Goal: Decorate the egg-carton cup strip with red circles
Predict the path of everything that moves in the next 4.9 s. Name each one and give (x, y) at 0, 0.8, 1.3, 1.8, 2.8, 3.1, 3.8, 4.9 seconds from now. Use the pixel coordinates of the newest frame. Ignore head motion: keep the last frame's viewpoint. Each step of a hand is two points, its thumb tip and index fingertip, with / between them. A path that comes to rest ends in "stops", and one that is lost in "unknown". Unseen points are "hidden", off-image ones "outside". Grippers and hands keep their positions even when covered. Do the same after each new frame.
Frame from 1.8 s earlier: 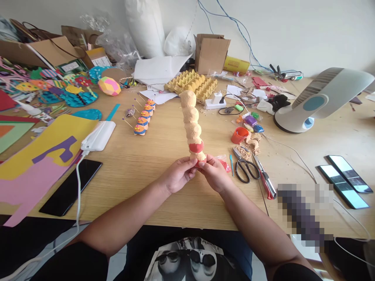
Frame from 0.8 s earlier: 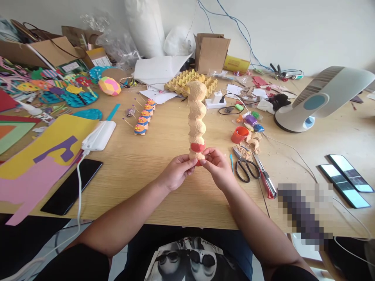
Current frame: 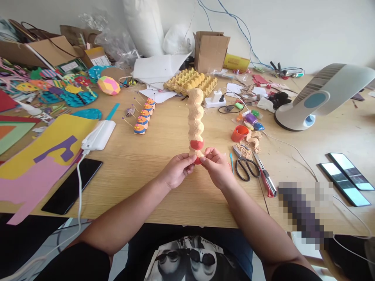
yellow egg-carton cup strip with red circles: (196, 127) (197, 132) (199, 132) (199, 130) (198, 130) (199, 132) (195, 131) (196, 135)

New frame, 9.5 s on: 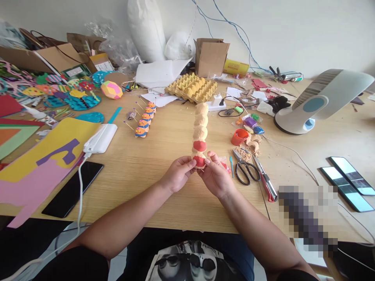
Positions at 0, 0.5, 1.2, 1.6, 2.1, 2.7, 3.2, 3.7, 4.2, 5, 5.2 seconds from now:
yellow egg-carton cup strip with red circles: (200, 135) (202, 137) (188, 142) (196, 147) (199, 149) (200, 150) (200, 150) (199, 149) (199, 149) (199, 152) (197, 154)
left hand: (196, 160)/(198, 162) (198, 161)/(200, 164) (186, 149)/(192, 149) (192, 156)/(199, 152) (196, 161)/(201, 155) (197, 160)/(202, 155) (197, 161)/(201, 155) stops
right hand: (206, 159)/(210, 156) (206, 159)/(212, 157) (195, 166)/(201, 163) (202, 160)/(205, 153) (200, 163)/(208, 156) (200, 163)/(208, 156) (198, 164)/(207, 157) (201, 162)/(207, 157) (200, 162)/(207, 157) (201, 160)/(207, 157) (201, 159)/(206, 155)

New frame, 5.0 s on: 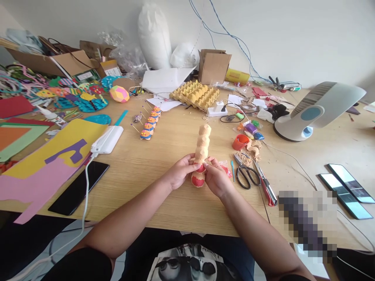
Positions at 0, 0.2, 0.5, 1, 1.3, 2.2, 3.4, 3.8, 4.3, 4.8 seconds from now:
yellow egg-carton cup strip with red circles: (202, 155) (200, 157) (201, 160) (199, 163) (200, 163) (200, 162) stops
small plastic bag of red clay: (226, 169) (226, 169) (226, 169) (226, 169) (224, 167) (220, 162) (204, 168) stops
left hand: (201, 164)/(202, 155) (201, 163)/(203, 155) (201, 163)/(200, 155) (200, 166)/(199, 161) (199, 165)/(196, 158) (198, 171)/(203, 165) (197, 160)/(196, 165) (199, 169)/(198, 169) (199, 169)/(194, 166) (199, 171)/(202, 167)
right hand: (204, 163)/(209, 161) (203, 162)/(209, 159) (203, 160)/(209, 160) (204, 164)/(205, 164) (212, 160)/(210, 159) (214, 160)/(216, 154) (197, 171)/(198, 161) (195, 174)/(196, 163) (196, 174)/(199, 164) (197, 175)/(199, 165)

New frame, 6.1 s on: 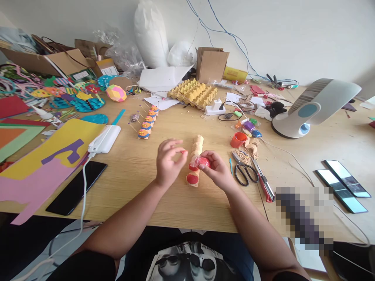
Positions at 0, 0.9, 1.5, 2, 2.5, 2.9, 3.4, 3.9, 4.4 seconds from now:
small plastic bag of red clay: (202, 162) (201, 167) (220, 158) (223, 161) (226, 164) stops
small piece of red clay: (183, 151) (194, 163) (195, 157) (196, 159) (199, 162) (199, 162) (198, 165) stops
left hand: (185, 151)/(183, 151) (199, 164)/(197, 171) (194, 158)/(196, 156) (198, 160)/(201, 161) (198, 161)/(199, 163) (200, 165)/(200, 158) (200, 167)/(200, 165) (199, 166)/(202, 165) (201, 169)/(203, 158)
right hand: (200, 164)/(202, 156) (198, 173)/(197, 161) (213, 154)/(214, 159) (209, 157)/(208, 152) (199, 165)/(196, 162) (200, 162)/(199, 164) (202, 165)/(198, 166) (200, 166)/(199, 169) (200, 161)/(202, 170)

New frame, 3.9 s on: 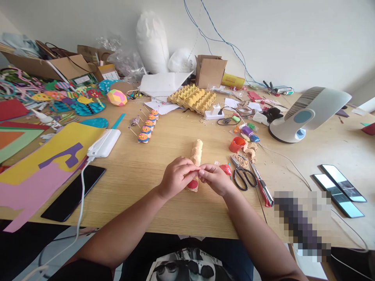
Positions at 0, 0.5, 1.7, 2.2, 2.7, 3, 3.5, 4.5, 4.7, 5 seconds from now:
small piece of red clay: (197, 170) (195, 170) (195, 169) (198, 166) (199, 166) (202, 159) (197, 162) stops
left hand: (198, 170)/(201, 170) (200, 173)/(202, 163) (194, 165)/(193, 171) (196, 165)/(197, 166) (196, 164)/(196, 166) (187, 156)/(191, 154) (193, 162)/(190, 151) (195, 161)/(193, 156) stops
right hand: (199, 170)/(198, 174) (200, 165)/(201, 175) (196, 169)/(196, 176) (196, 170)/(200, 168) (197, 168)/(199, 166) (203, 159)/(204, 161) (196, 162)/(198, 162) (198, 165)/(200, 163) (199, 164)/(202, 162) (199, 164)/(206, 158)

